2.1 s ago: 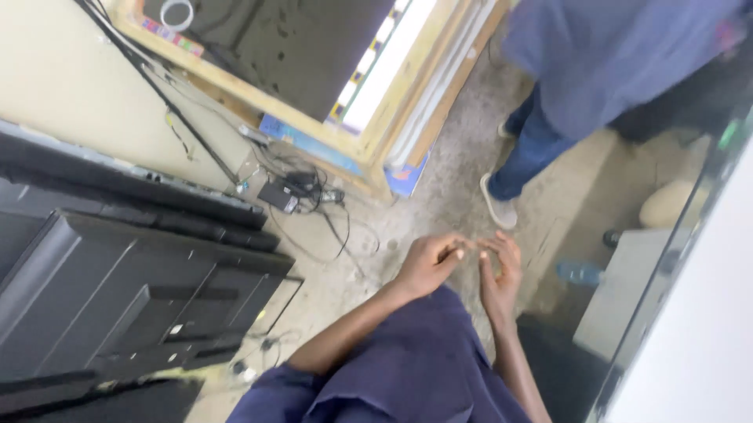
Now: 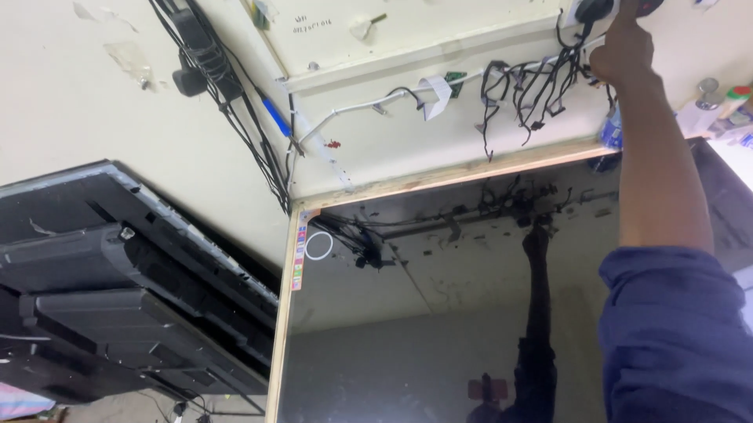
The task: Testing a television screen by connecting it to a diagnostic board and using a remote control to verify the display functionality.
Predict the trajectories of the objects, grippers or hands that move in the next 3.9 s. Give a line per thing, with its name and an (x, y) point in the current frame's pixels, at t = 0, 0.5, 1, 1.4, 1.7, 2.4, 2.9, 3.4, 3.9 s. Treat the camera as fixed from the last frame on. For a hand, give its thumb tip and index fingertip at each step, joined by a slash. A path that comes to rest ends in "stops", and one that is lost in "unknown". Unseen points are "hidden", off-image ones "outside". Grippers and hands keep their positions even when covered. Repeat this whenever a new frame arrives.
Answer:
right hand: (616, 60)/outside (461, 324)/(446, 309) outside outside outside outside outside outside outside

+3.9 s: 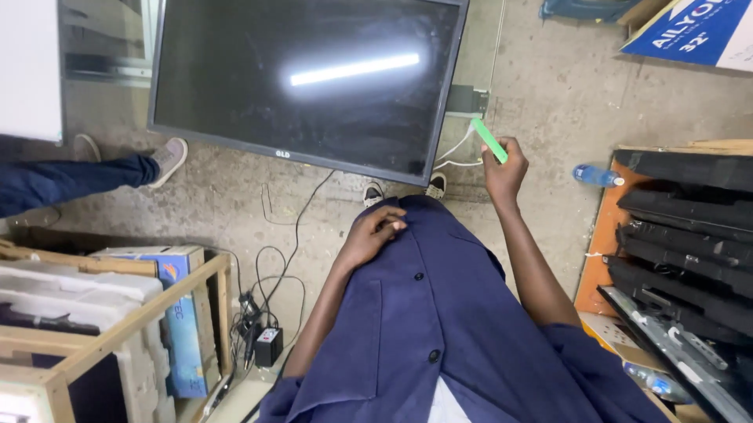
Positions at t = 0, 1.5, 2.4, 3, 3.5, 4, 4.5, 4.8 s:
green and yellow button circuit board: (489, 140) (400, 222) stops
left hand: (399, 225)/(407, 213) (383, 229)/(389, 216) (370, 228)/(378, 215) stops
right hand: (483, 149)/(490, 145) (422, 225)/(421, 215) (399, 226)/(400, 220) (406, 222)/(403, 219) (400, 224)/(398, 220) (400, 225)/(398, 221) (403, 227)/(399, 223) (406, 226)/(401, 225)

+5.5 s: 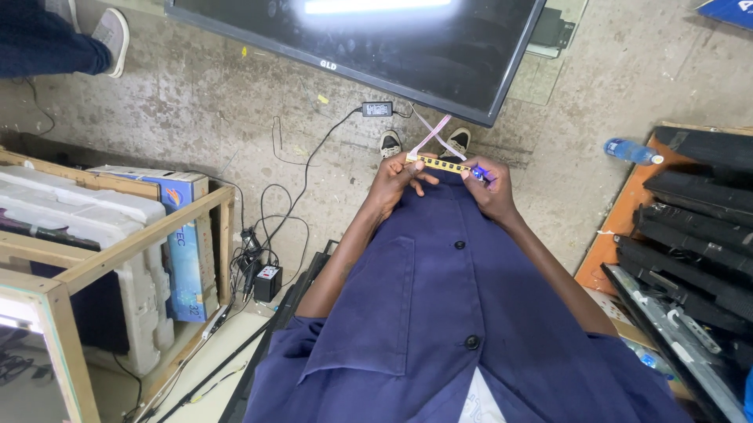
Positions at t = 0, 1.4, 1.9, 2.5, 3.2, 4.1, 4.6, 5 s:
green and yellow button circuit board: (442, 165) (503, 137) (542, 77) (552, 49) (545, 43) stops
left hand: (423, 163)/(433, 156) (427, 165)/(434, 154) (430, 169)/(437, 157) (391, 123)/(399, 116) (324, 64)/(334, 78) stops
right hand: (461, 170)/(454, 169) (512, 141)/(502, 148) (569, 96)/(543, 110) (553, 54)/(565, 41) (539, 49)/(554, 29) (535, 49)/(558, 24) stops

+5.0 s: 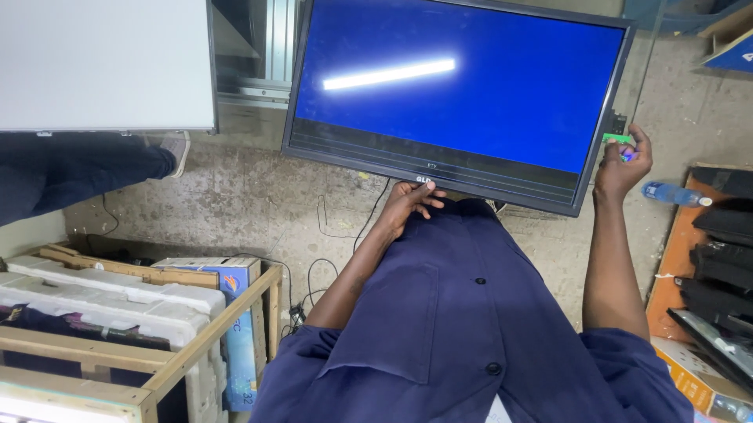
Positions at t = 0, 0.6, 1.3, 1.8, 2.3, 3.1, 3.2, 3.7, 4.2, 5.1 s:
green and yellow button circuit board: (618, 139) (617, 138) (615, 165) (582, 252) (563, 247) (563, 219) (563, 218) (560, 219) (559, 221) (553, 223)
left hand: (435, 184)/(442, 193) (437, 183)/(444, 192) (442, 190)/(443, 196) (505, 239)/(502, 241) (548, 231)/(545, 224) (533, 208)/(543, 205) (538, 209)/(547, 204) (529, 208)/(543, 207) (525, 209)/(541, 204) (532, 213)/(538, 216)
right hand: (614, 142)/(631, 123) (614, 140)/(624, 127) (636, 150)/(634, 160) (582, 242)/(597, 232) (553, 245)/(549, 232) (565, 228)/(552, 227) (564, 228)/(552, 227) (561, 229)/(548, 228) (560, 232)/(547, 229) (556, 232)/(545, 235)

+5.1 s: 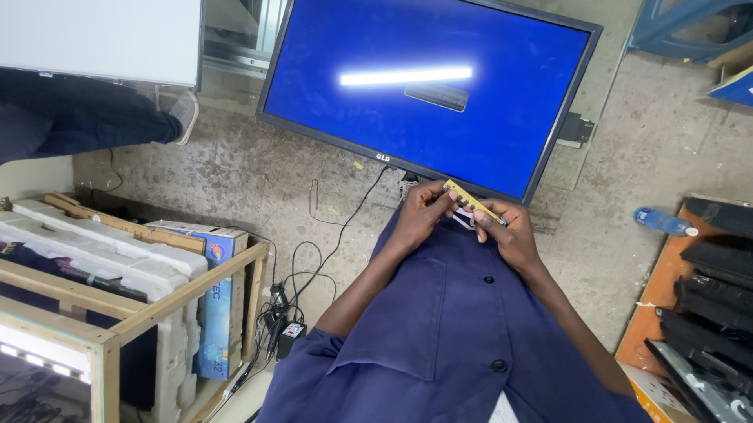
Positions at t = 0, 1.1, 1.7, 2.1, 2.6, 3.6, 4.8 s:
green and yellow button circuit board: (474, 202) (471, 203) (471, 203) (471, 203) (471, 204) (473, 204) (505, 201)
left hand: (457, 191)/(463, 195) (465, 199)/(462, 197) (466, 201)/(458, 199) (465, 201)/(457, 199) (466, 202)/(458, 199) (457, 205)/(459, 187) (273, 33)/(281, 48)
right hand: (473, 210)/(465, 213) (468, 211)/(461, 214) (468, 213)/(462, 212) (469, 213)/(463, 212) (467, 212)/(460, 211) (500, 200)/(488, 205) (526, 196)/(515, 185)

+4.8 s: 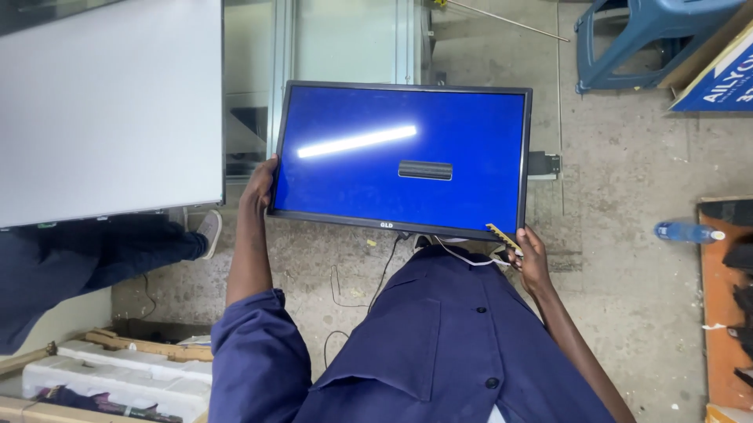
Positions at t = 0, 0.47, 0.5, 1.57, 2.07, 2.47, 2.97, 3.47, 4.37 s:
black GLD flat-screen television: (401, 159) (394, 157) (393, 158) (397, 169) (367, 141) (424, 131) (426, 153) (430, 156) (417, 156)
green and yellow button circuit board: (505, 239) (514, 239) (515, 240) (511, 240) (499, 236) (506, 238) (520, 234) stops
left hand: (279, 151)/(287, 160) (247, 153)/(259, 158) (244, 156)/(255, 157) (260, 179)/(263, 171) unknown
right hand: (522, 229)/(509, 222) (523, 226)/(514, 230) (523, 227)/(515, 232) (516, 227)/(513, 249) (504, 227)/(494, 234) (511, 228)/(503, 235) (520, 225)/(518, 240) (522, 225)/(520, 240) (521, 227)/(510, 234)

